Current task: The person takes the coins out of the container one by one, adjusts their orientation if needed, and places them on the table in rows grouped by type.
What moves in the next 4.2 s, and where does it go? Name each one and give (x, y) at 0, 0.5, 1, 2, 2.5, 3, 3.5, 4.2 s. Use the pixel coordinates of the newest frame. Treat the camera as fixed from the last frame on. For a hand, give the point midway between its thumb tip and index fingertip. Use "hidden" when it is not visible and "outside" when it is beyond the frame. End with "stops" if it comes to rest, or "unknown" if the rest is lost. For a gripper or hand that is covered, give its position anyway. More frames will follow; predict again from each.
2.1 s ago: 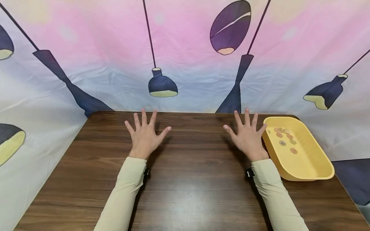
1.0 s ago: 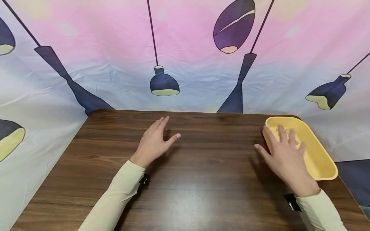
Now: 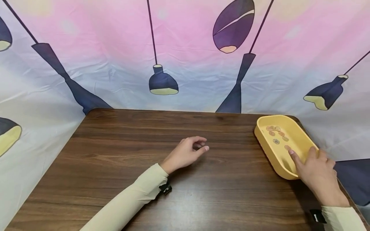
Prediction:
yellow plastic tray: (286, 146) (274, 145) (264, 146) (251, 143) (234, 135) (220, 129) (206, 124) (198, 122)
dark brass coin: (276, 141) (263, 141) (252, 143) (237, 143) (221, 137) (209, 132) (197, 128) (190, 126)
copper coin: (272, 133) (257, 134) (243, 137) (227, 139) (212, 134) (200, 130) (188, 127) (182, 125)
copper coin: hidden hidden hidden (222, 137) (206, 133) (195, 129) (183, 126) (176, 125)
left hand: (203, 144) (220, 135) (223, 129) (213, 137) (198, 136) (186, 132) (173, 127) (165, 126)
right hand: (300, 152) (287, 146) (279, 142) (282, 147) (261, 140) (246, 132) (232, 127) (223, 124)

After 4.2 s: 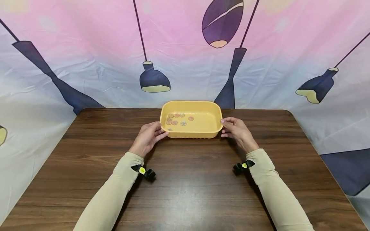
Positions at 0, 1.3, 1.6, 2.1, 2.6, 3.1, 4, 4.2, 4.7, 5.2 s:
dark brass coin: (183, 123) (182, 123) (182, 123) (182, 123) (183, 124) (184, 126) (174, 120) (170, 121) (164, 141) (166, 147)
left hand: (158, 125) (155, 124) (154, 119) (172, 118) (176, 125) (178, 128) (169, 118) (164, 120) (157, 140) (159, 147)
right hand: (216, 121) (215, 119) (214, 119) (214, 120) (214, 120) (214, 120) (213, 113) stops

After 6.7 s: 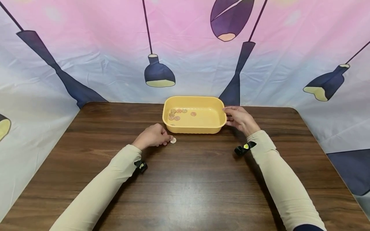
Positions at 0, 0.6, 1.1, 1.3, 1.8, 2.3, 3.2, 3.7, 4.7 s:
copper coin: (177, 118) (177, 118) (182, 118) (184, 118) (189, 118) (189, 119) (188, 117) (187, 117) (170, 152)
left hand: (163, 141) (168, 118) (173, 118) (173, 115) (183, 114) (184, 120) (185, 117) (179, 117) (162, 150)

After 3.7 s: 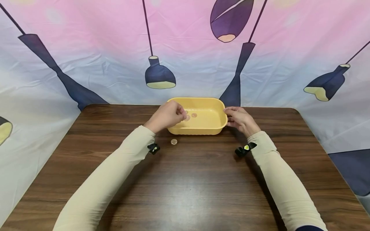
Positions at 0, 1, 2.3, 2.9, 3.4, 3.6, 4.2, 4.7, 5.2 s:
copper coin: (187, 118) (171, 153) (172, 159) stops
left hand: (179, 118) (162, 151) (163, 159) (162, 140) (160, 110) (161, 110) (171, 106) (173, 118) (181, 122)

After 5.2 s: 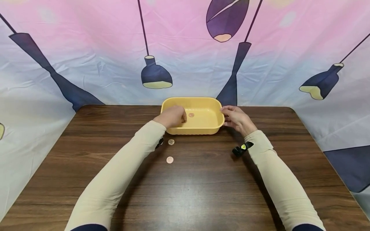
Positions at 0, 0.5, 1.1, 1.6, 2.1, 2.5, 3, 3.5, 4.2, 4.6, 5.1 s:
gold coin: hidden (186, 122) (186, 122) (186, 117) (180, 142) (181, 139) (184, 142) (184, 142) (189, 141) stops
left hand: (178, 122) (180, 123) (181, 121) (180, 118) (173, 141) (174, 140) (175, 145) (175, 142) (185, 144) (178, 118) (168, 114)

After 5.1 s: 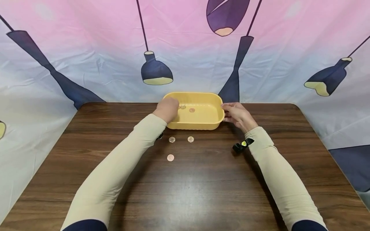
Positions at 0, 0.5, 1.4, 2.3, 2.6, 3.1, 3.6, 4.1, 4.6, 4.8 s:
copper coin: hidden hidden (189, 117) (194, 124) (190, 145) (189, 158) stops
left hand: (168, 111) (170, 113) (184, 118) (188, 126) (185, 143) (180, 156) (182, 156) (181, 147) (174, 137) (179, 152)

